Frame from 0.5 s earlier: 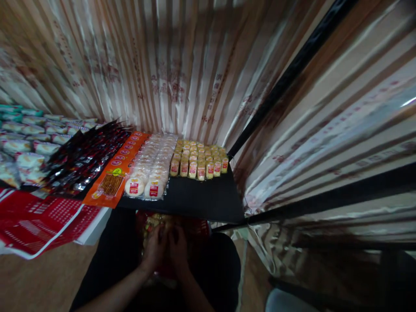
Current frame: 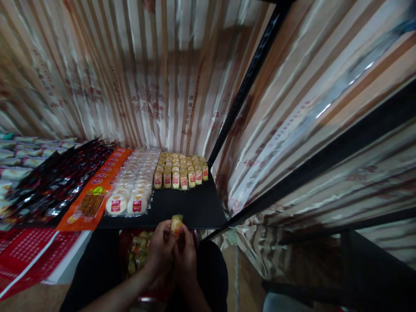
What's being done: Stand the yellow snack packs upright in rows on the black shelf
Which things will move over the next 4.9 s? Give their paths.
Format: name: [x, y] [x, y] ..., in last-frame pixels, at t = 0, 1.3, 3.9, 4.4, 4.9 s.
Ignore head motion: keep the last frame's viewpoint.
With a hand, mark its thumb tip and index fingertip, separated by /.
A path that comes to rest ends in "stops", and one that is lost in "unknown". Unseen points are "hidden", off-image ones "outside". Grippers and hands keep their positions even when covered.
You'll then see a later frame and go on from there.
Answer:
yellow snack pack with red label: [176, 225] [208, 176] stops
left hand: [173, 231]/[174, 224] [203, 189]/[203, 182] [148, 247]/[152, 246] unknown
right hand: [176, 238]/[179, 225] [208, 181]/[213, 175] [152, 252]/[147, 246] [156, 248]/[151, 243] [159, 247]/[154, 240]

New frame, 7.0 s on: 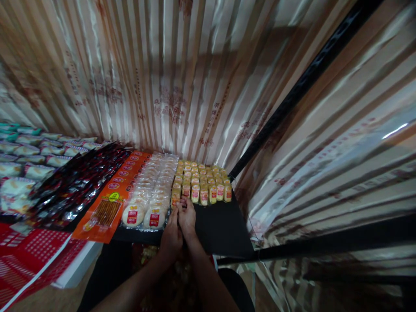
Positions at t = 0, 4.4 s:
left hand: [177, 230]/[178, 209] [173, 280]/[174, 264]
right hand: [179, 203]/[180, 197] [182, 276]/[177, 267]

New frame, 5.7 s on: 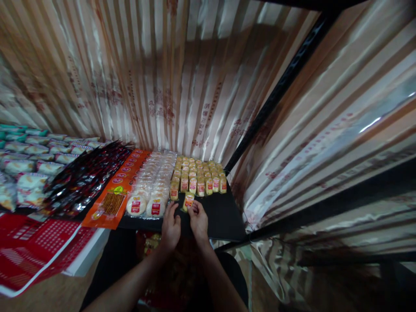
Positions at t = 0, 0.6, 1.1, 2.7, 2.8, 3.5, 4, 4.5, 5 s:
yellow snack pack with red label: [188, 202] [184, 191] stops
yellow snack pack with red label: hidden hidden hidden hidden hidden [181, 245] [183, 250] [192, 236] [197, 200]
left hand: [177, 216]/[178, 205] [181, 204]/[182, 196] [181, 205]/[183, 197] unknown
right hand: [190, 206]/[191, 202] [186, 195]/[188, 190] [186, 198]/[183, 195] [189, 250]/[186, 243] [188, 250]/[185, 242] [188, 254]/[188, 244] [184, 256]/[185, 250] [195, 243]/[196, 230] [200, 205]/[200, 196]

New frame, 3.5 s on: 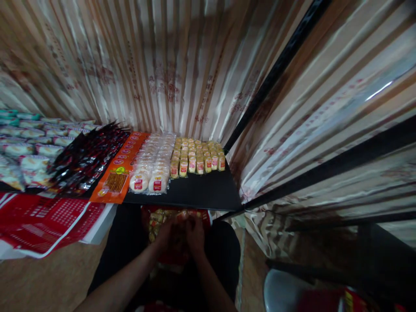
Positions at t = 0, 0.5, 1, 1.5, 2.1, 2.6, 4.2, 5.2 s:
yellow snack pack with red label: [183, 216] [185, 219] [192, 207] [197, 177] [193, 170] stops
left hand: [175, 217]/[180, 221] [178, 223]/[185, 227] [187, 216]/[187, 216] [192, 189]/[195, 185] [190, 184]/[194, 178] [191, 184]/[195, 179] [177, 230]/[176, 232] [175, 203]/[181, 221]
right hand: [189, 223]/[189, 215] [186, 223]/[186, 220] [195, 213]/[196, 203] [200, 181]/[200, 174] [197, 176]/[196, 172] [197, 178]/[194, 172] [186, 231]/[177, 223] [188, 217]/[185, 210]

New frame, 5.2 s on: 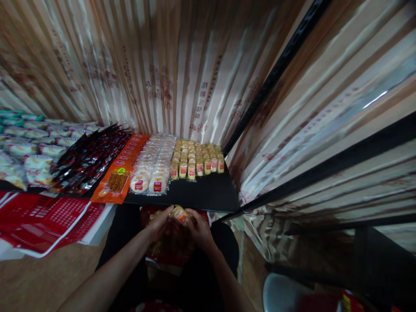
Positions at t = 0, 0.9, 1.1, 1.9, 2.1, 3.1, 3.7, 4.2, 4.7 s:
yellow snack pack with red label: [181, 216] [189, 195] [184, 187] [175, 177] stops
left hand: [175, 204]/[180, 222] [186, 195]/[186, 198] [181, 193]/[181, 187] [177, 192]/[178, 184] [176, 192]/[177, 184] unknown
right hand: [188, 218]/[184, 211] [193, 198]/[192, 194] [187, 190]/[186, 187] [180, 184]/[179, 182] [179, 184]/[178, 182] [182, 235]/[177, 232] [180, 230]/[175, 229] [183, 233]/[177, 226] [180, 229]/[181, 223]

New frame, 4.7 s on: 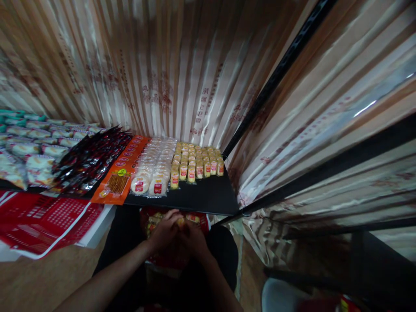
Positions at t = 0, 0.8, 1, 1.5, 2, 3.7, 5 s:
yellow snack pack with red label: [181, 222] [187, 198] [186, 190] [183, 181] stops
left hand: [173, 228]/[183, 218] [180, 206]/[184, 201] [181, 197]/[184, 191] [180, 193]/[185, 186] [180, 192]/[185, 186] [169, 246]/[172, 243] [180, 213]/[180, 216]
right hand: [180, 232]/[180, 225] [188, 206]/[187, 198] [188, 196]/[189, 189] [185, 185]/[187, 185] [186, 186]/[186, 185] unknown

